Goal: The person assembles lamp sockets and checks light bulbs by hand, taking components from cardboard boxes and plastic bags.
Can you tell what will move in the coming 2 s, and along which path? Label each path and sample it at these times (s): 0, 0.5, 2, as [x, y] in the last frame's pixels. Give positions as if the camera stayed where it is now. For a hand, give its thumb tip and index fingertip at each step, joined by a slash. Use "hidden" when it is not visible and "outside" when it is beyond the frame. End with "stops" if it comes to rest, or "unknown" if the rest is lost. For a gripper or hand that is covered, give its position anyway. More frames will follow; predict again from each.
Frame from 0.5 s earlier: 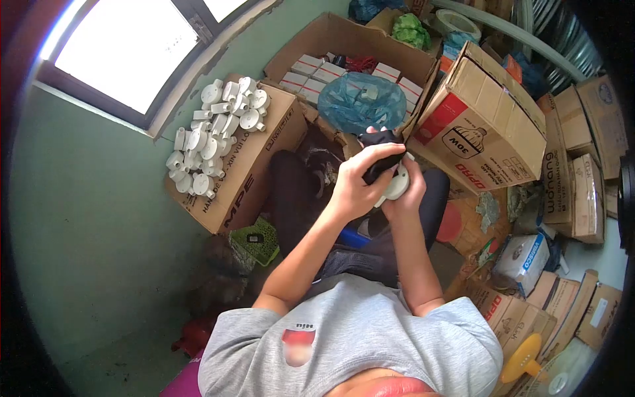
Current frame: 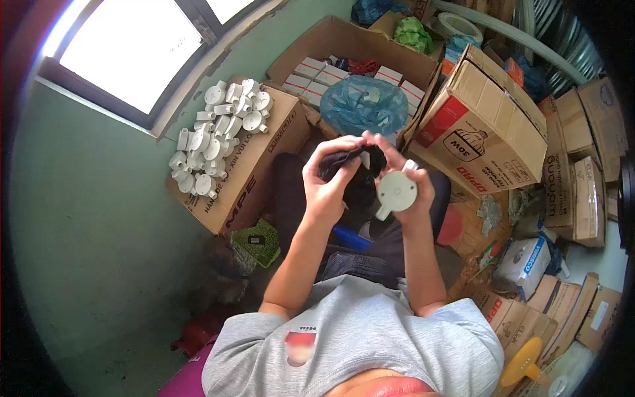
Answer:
white round plastic socket housing: [397, 192] [384, 204] [195, 116]
black cloth: [357, 171] [364, 183] [203, 160]
left hand: [358, 162]/[353, 146] [375, 196]/[378, 179] [187, 123]/[185, 125]
right hand: [412, 166]/[379, 136] [402, 167]/[383, 145] [358, 176]/[352, 162]

